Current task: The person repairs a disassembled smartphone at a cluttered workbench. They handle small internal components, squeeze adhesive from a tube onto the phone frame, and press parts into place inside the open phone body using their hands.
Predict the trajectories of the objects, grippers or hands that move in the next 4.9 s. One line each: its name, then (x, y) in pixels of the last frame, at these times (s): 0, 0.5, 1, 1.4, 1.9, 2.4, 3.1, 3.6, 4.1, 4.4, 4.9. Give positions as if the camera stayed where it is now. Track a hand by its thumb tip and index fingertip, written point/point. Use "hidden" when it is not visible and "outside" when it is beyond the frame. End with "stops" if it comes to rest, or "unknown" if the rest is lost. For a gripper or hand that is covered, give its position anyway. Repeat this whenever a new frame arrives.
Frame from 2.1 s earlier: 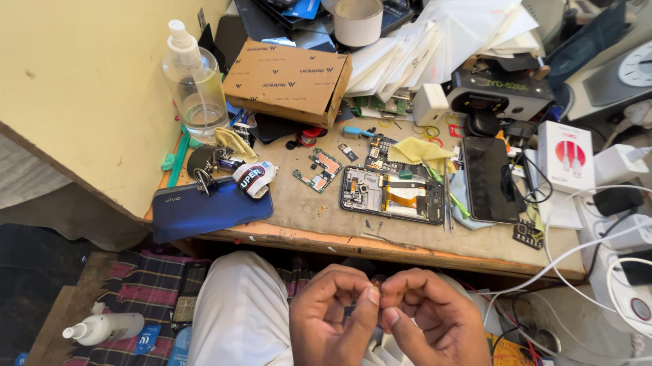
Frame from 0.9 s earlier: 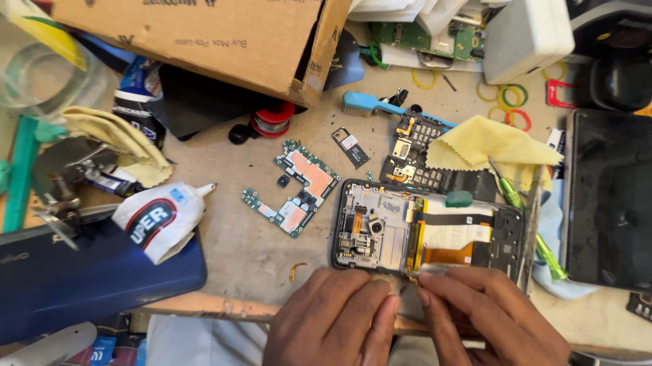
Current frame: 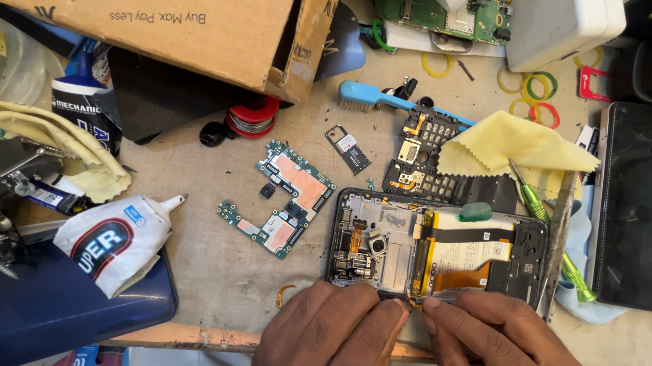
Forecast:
white super glue tube: (114, 242) (114, 242) (114, 242) (216, 168) (384, 145) outside (208, 179) stops
dark adhesive tube with blue nozzle: (89, 102) (89, 102) (89, 102) (89, 102) hidden hidden hidden hidden outside outside outside
left hand: (395, 332)/(393, 307) (389, 310)/(376, 291) (305, 244)/(301, 245) (284, 250)/(281, 252) (296, 247)/(292, 253) (335, 326)/(341, 312) (264, 228)/(266, 230) (244, 220)/(248, 221) (256, 183)/(258, 183) (224, 142)/(236, 129) (328, 223)/(340, 219)
right hand: (432, 314)/(438, 301) (415, 299)/(416, 288) (414, 166)/(413, 145) (258, 162)/(245, 103) (440, 101)/(400, 79) (401, 216)/(377, 206) (234, 74)/(212, 46) (234, 118)/(247, 102) outside outside (370, 215)/(370, 201)

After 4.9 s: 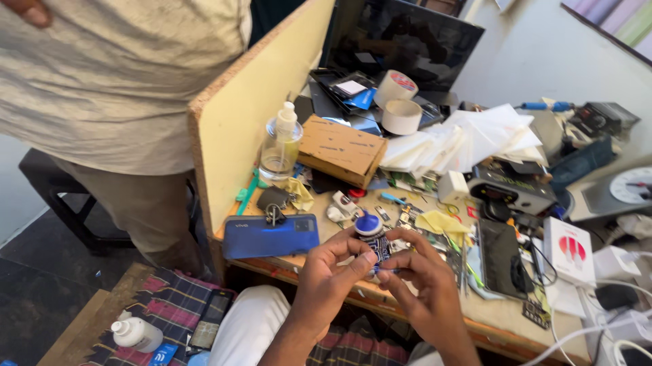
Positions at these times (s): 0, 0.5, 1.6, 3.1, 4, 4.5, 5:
dark adhesive tube with blue nozzle: (373, 241) (370, 263) (414, 302) (457, 297) (451, 300) (462, 285) (429, 297)
left hand: (369, 257)/(373, 260) (363, 273)/(366, 274) (404, 328)/(401, 327) (376, 317)/(372, 306) (376, 317)/(371, 308) (345, 264)/(343, 260) (351, 283)/(348, 270)
right hand: (385, 276)/(385, 266) (381, 296)/(385, 279) (421, 333)/(420, 302) (479, 326)/(480, 303) (473, 333)/(480, 317) (475, 303)/(481, 295) (431, 311)/(445, 302)

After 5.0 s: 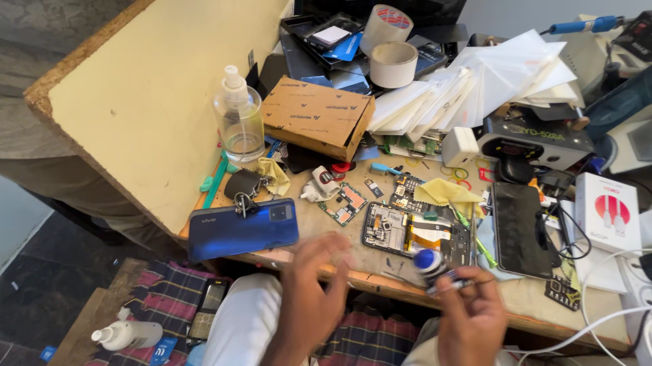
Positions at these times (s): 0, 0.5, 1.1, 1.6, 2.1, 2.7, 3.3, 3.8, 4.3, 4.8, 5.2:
dark adhesive tube with blue nozzle: (437, 272) (323, 276) (316, 275) (359, 307) outside outside outside outside outside outside outside
metal tweezers: (473, 239) (473, 239) (476, 249) (532, 251) outside (459, 365) outside outside outside outside outside
left hand: (351, 263)/(347, 248) (322, 271)/(327, 251) (325, 259)/(328, 256) (373, 285)/(385, 276) outside/(420, 345) outside/(429, 351) outside/(436, 350) outside/(422, 347) outside outside outside
right hand: (443, 282)/(458, 271) (346, 298)/(345, 284) (471, 221)/(484, 221) (562, 261)/(565, 245) outside outside outside/(567, 337) outside outside outside outside

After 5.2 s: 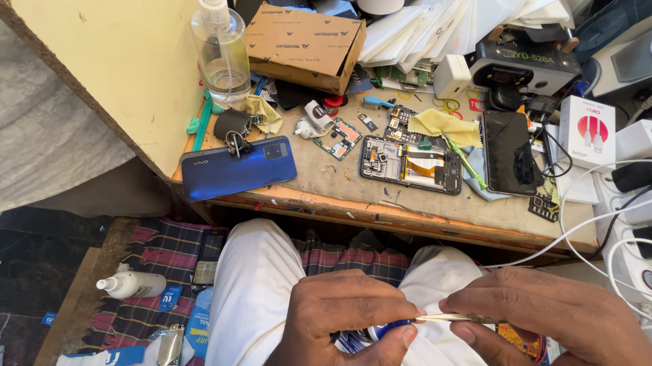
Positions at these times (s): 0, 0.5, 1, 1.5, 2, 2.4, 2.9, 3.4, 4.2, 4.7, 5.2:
dark adhesive tube with blue nozzle: (367, 336) (366, 337) (364, 334) (353, 307) (357, 309) (354, 313) (354, 327) (350, 331) (353, 331) (353, 307) (352, 293)
metal tweezers: (458, 318) (460, 321) (427, 320) (435, 296) (419, 292) (435, 292) (414, 309) (413, 325) (443, 327) (441, 142) (426, 126)
yellow cleaning cloth: (444, 125) (444, 125) (444, 125) (444, 125) (444, 125) (444, 125) (444, 125) (444, 125) (444, 125) (423, 125) (422, 134)
left hand: (406, 334)/(414, 313) (407, 334)/(421, 313) (398, 329)/(403, 315) (387, 300)/(392, 285) (390, 304)/(396, 283) (390, 307)/(395, 284) (392, 328)/(399, 300) (390, 343)/(401, 324) (389, 339)/(392, 325) (353, 310)/(356, 303) unknown
right hand: (468, 336)/(454, 307) (468, 336)/(457, 307) (460, 329)/(439, 305) (420, 306)/(417, 283) (424, 300)/(415, 284) (425, 315)/(422, 287) (415, 309)/(422, 291) (412, 321)/(424, 299) (421, 339)/(423, 314) (427, 149)/(424, 135) (412, 139)/(415, 125)

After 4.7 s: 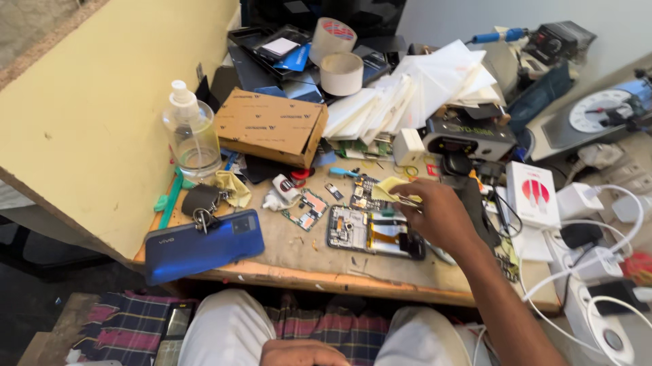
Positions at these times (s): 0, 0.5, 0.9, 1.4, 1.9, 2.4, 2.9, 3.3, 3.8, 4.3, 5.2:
white super glue tube: (281, 193) (281, 193) (281, 193) (281, 193) (281, 193) (281, 193) (281, 193) (281, 193) (281, 193) (308, 198) (293, 198)
dark adhesive tube with blue nozzle: outside (330, 365) (331, 353) (318, 348) (316, 343) (315, 341) (318, 339) (317, 336) (322, 283) (330, 234) (322, 238)
metal tweezers: (410, 199) (395, 183) (413, 162) (376, 189) (332, 220) (334, 227) (341, 216) (350, 216) (379, 176) (378, 182) (404, 181)
green phone motherboard with copper shields: (307, 210) (307, 210) (307, 210) (305, 214) (306, 215) (306, 221) (316, 219) (326, 216) (342, 186) (345, 196) (357, 208)
yellow cleaning cloth: (388, 189) (389, 196) (419, 194) (394, 192) stops
right hand: (397, 206)/(393, 193) (383, 195)/(385, 182) (397, 175)/(399, 164) (317, 242)/(321, 213) (329, 233)/(320, 217) (333, 240)/(322, 221) (345, 238)/(323, 218) (351, 232)/(330, 216) (364, 174)/(364, 173) (364, 180)/(366, 178) (383, 184)/(379, 186)

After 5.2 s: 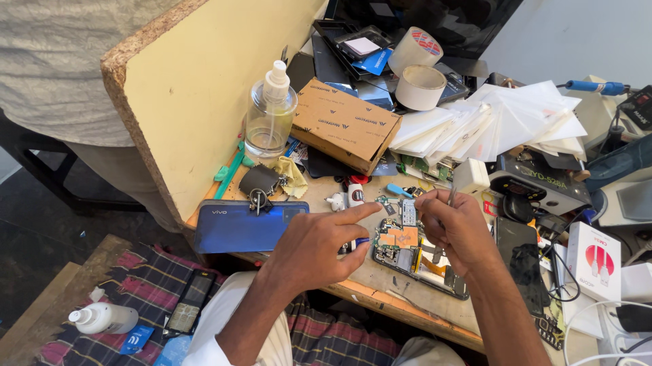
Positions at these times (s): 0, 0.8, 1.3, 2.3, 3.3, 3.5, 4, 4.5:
dark adhesive tube with blue nozzle: (354, 244) (361, 282) (374, 290) (326, 359) outside outside outside outside
metal tweezers: (448, 208) (440, 202) (435, 201) (388, 348) outside outside outside outside
green phone motherboard with copper shields: (398, 224) (386, 217) (383, 213) (371, 216) stops
left hand: (364, 250)/(364, 244) (370, 286)/(368, 280) (385, 295)/(381, 287) (351, 364)/(344, 351) outside outside outside outside
right hand: (425, 205)/(420, 206) (415, 199)/(412, 204) (409, 197)/(407, 203) (406, 356)/(394, 332) outside outside outside outside

